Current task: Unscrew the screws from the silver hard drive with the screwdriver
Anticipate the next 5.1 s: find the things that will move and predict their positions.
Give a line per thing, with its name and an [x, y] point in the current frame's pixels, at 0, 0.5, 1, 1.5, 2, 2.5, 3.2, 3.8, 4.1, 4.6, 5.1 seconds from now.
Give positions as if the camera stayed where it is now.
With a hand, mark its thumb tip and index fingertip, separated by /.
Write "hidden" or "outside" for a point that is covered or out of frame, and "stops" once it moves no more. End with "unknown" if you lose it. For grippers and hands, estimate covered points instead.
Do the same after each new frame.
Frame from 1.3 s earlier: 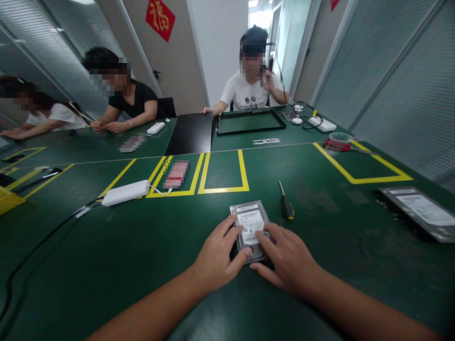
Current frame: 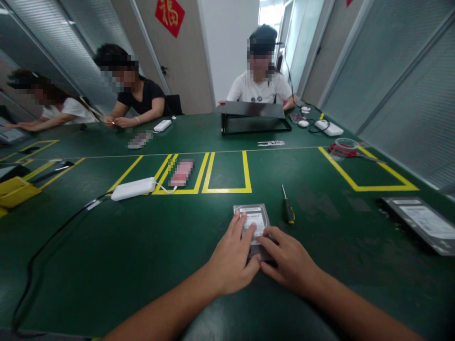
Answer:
left hand: [257, 257]/[258, 225] [260, 267]/[261, 227] stops
right hand: [263, 257]/[257, 242] [272, 259]/[264, 245] [366, 207]/[362, 200] [381, 209]/[373, 203] [390, 216]/[379, 210] [389, 215]/[381, 210] [380, 213]/[382, 208] unknown

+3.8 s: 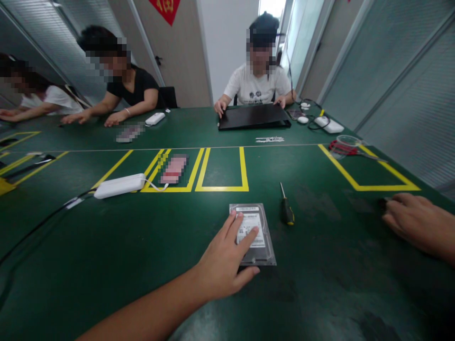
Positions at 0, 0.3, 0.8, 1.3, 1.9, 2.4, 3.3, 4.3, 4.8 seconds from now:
left hand: [255, 271]/[258, 229] [257, 274]/[257, 229] [231, 232]/[236, 222] [240, 234]/[246, 232] [228, 215]/[230, 218] [228, 202]/[228, 205] [233, 204]/[233, 207] [231, 205]/[233, 203] [232, 228]/[234, 231]

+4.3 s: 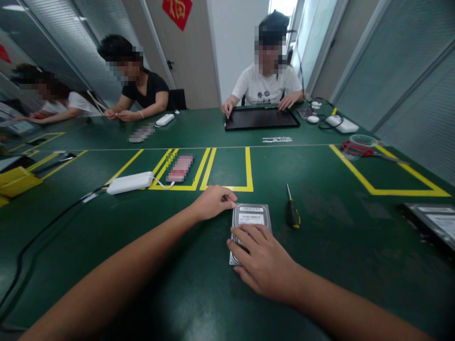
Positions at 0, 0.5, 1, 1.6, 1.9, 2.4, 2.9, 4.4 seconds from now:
black and yellow screwdriver: [292, 210] [292, 210] [292, 210] [292, 210] [292, 210] [289, 196] [284, 197] [244, 179]
left hand: [234, 205]/[237, 202] [234, 228]/[235, 231] [234, 229]/[233, 233] [236, 229]/[232, 230] [234, 230]/[233, 234] [236, 228]/[231, 231] [235, 227]/[231, 231] [232, 229]/[231, 231]
right hand: [236, 269]/[227, 243] [246, 249]/[244, 242] [267, 218]/[266, 219] [265, 217]/[266, 217] [276, 211]/[279, 211] [283, 209]/[288, 208] [289, 206]/[294, 204] [244, 177]/[252, 177]

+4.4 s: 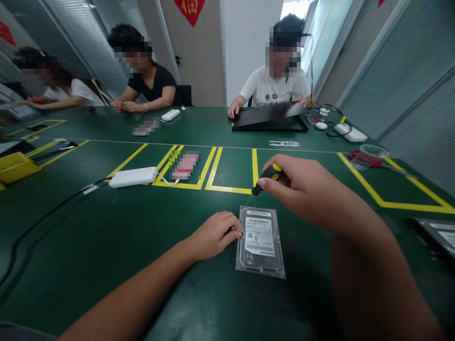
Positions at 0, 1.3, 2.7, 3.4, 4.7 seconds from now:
black and yellow screwdriver: [263, 184] [244, 215] [245, 215] [247, 216] [249, 214]
right hand: [261, 182]/[268, 181] [239, 203]/[244, 206] [242, 203]/[238, 195] [249, 205]/[237, 193] [250, 202]/[243, 193]

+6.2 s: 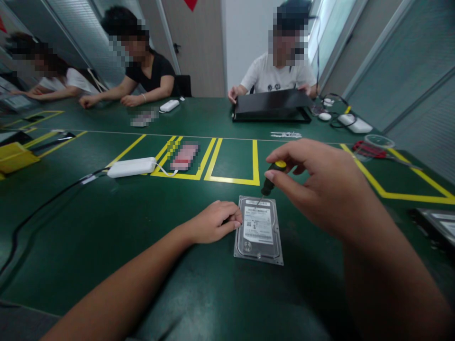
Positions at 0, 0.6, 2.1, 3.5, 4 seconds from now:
black and yellow screwdriver: [269, 184] [256, 175] [253, 174] [246, 170] [245, 169]
left hand: [240, 224]/[239, 225] [233, 212]/[236, 211] [236, 202]/[242, 200] [268, 245]/[262, 244] [275, 250]/[267, 247]
right hand: [273, 172]/[269, 165] [257, 166]/[257, 158] [254, 164]/[251, 157] [248, 156]/[247, 152] [249, 156]/[247, 152]

